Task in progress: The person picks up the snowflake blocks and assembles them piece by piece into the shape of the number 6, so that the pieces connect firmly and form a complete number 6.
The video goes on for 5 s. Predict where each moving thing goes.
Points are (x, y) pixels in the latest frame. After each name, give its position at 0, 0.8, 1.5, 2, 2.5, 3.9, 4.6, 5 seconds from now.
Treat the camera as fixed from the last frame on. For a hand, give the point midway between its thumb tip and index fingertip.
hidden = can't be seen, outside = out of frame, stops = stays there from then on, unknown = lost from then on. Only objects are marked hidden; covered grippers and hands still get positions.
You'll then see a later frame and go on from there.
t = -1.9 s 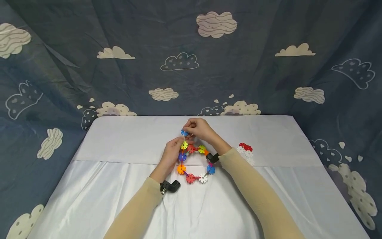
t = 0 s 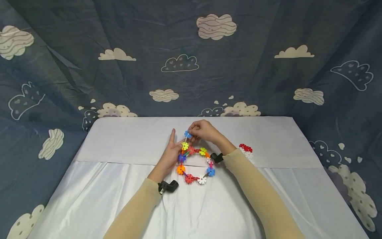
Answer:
left hand: (183, 136) (183, 136) (183, 133) (190, 142) stops

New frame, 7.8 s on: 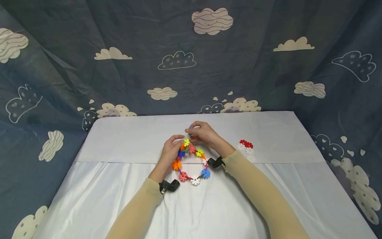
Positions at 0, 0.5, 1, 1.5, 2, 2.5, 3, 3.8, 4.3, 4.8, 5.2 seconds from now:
left hand: (190, 138) (188, 139) (186, 135) (188, 138) (187, 137) (187, 137) (184, 139) (192, 152) stops
right hand: (193, 130) (192, 134) (191, 132) (191, 129) (240, 123) (257, 129) (215, 144) (197, 150) stops

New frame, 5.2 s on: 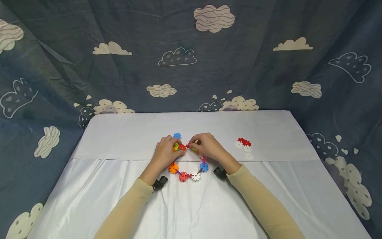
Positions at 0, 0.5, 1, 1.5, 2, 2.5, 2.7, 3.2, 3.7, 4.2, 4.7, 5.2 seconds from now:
right hand: (194, 146) (193, 146) (192, 146) (192, 147) (198, 139) (196, 145) (196, 144) (194, 144) stops

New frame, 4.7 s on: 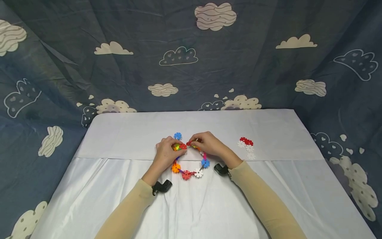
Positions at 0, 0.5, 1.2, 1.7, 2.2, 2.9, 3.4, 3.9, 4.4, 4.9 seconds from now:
white snowflake block: (249, 149) (249, 149) (249, 149) (249, 149) (249, 149) (249, 149) (249, 149) (248, 149) (234, 141) (190, 133)
left hand: (190, 148) (190, 147) (184, 138) (179, 140) (176, 136) (180, 131) (182, 132) stops
right hand: (195, 144) (194, 145) (194, 144) (196, 145) (201, 140) (248, 138) (256, 143) (253, 147) (241, 139) (198, 132)

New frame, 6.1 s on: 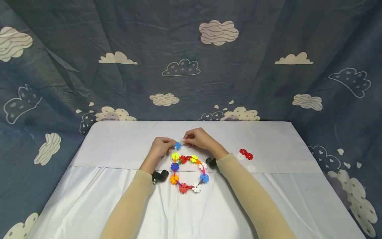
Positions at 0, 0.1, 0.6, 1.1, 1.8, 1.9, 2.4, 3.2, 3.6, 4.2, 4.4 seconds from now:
red snowflake block: (249, 156) (249, 156) (249, 156) (249, 156) (249, 156) (249, 156) (250, 156) (218, 141) (191, 141) (185, 141) (185, 139)
right hand: (189, 142) (189, 142) (188, 142) (231, 134) (249, 149) (248, 150) (255, 157) (223, 142) (196, 140) (190, 139) (191, 137)

